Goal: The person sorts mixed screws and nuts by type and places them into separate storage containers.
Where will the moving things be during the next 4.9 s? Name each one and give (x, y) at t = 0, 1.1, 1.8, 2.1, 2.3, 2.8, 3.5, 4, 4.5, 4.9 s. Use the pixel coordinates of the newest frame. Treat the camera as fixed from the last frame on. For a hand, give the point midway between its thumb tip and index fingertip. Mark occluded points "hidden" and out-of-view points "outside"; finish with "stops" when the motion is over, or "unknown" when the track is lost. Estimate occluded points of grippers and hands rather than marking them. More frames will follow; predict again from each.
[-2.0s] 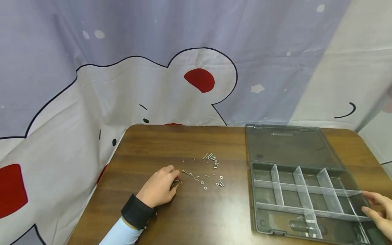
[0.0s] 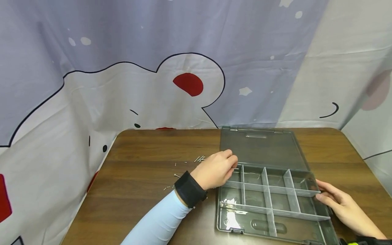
long silver screw: (235, 169) (234, 180) stops
silver screw: (197, 159) hidden (198, 158) (198, 159) (197, 159) (203, 159) (227, 185) (232, 191) (235, 197) (238, 202)
left hand: (233, 166) (200, 159) (194, 158) (194, 158) (192, 158) (197, 160) (220, 183) (229, 188) (236, 191) (222, 187)

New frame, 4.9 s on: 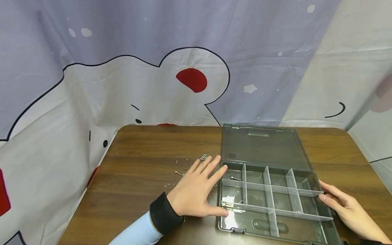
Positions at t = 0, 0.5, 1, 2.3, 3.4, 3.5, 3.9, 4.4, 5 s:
long silver screw: (178, 173) (179, 173) (180, 173) (199, 165) (234, 171) (234, 171) (235, 179) stops
left hand: (225, 186) (196, 174) (178, 170) (195, 164) (226, 169) (231, 170) (234, 172) (216, 159) (202, 155)

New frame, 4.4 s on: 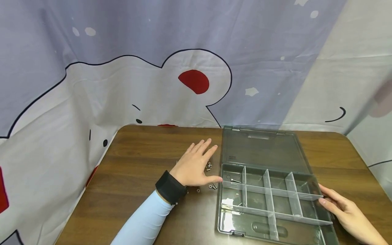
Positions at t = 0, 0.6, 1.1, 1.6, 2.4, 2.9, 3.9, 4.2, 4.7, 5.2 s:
silver screw: (203, 158) (203, 158) (202, 158) (204, 159) (203, 160) (216, 166) (229, 199) stops
left hand: (217, 161) (203, 156) (199, 158) (202, 158) (200, 158) (210, 163) (240, 187) (229, 174) (206, 158) (200, 160)

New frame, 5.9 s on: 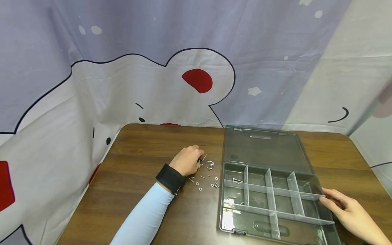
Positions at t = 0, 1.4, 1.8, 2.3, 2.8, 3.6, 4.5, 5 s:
silver screw: (200, 161) (205, 163) (223, 174) (235, 188) (234, 194) (232, 203) stops
left hand: (196, 160) (199, 163) (214, 173) (227, 186) (241, 190) (212, 160) (205, 161) (202, 161)

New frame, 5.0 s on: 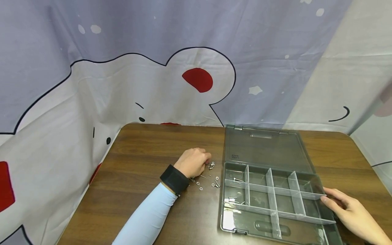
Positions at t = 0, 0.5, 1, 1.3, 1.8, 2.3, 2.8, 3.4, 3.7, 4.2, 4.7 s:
silver screw: (207, 162) (213, 159) (230, 171) (239, 184) (243, 194) (233, 188) stops
silver screw: (201, 160) (201, 160) (201, 160) (201, 160) (201, 160) (201, 160) (201, 160) (198, 162) (197, 163) (199, 156) (212, 159)
left hand: (202, 161) (210, 158) (225, 168) (233, 181) (245, 192) (242, 186) (206, 160) (192, 161) (191, 161) (193, 157) (209, 159)

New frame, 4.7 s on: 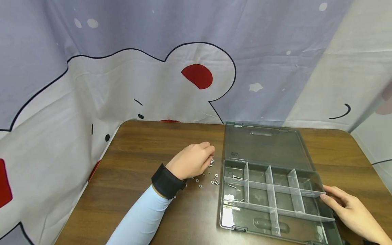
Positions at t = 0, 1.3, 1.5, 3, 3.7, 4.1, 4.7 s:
silver screw: (212, 157) (238, 189) (235, 197) stops
silver screw: (216, 180) hidden hidden (217, 180) (217, 178) (216, 170) (229, 177)
left hand: (208, 157) (238, 189) (244, 189) (214, 177) (210, 176) (207, 171) (220, 174)

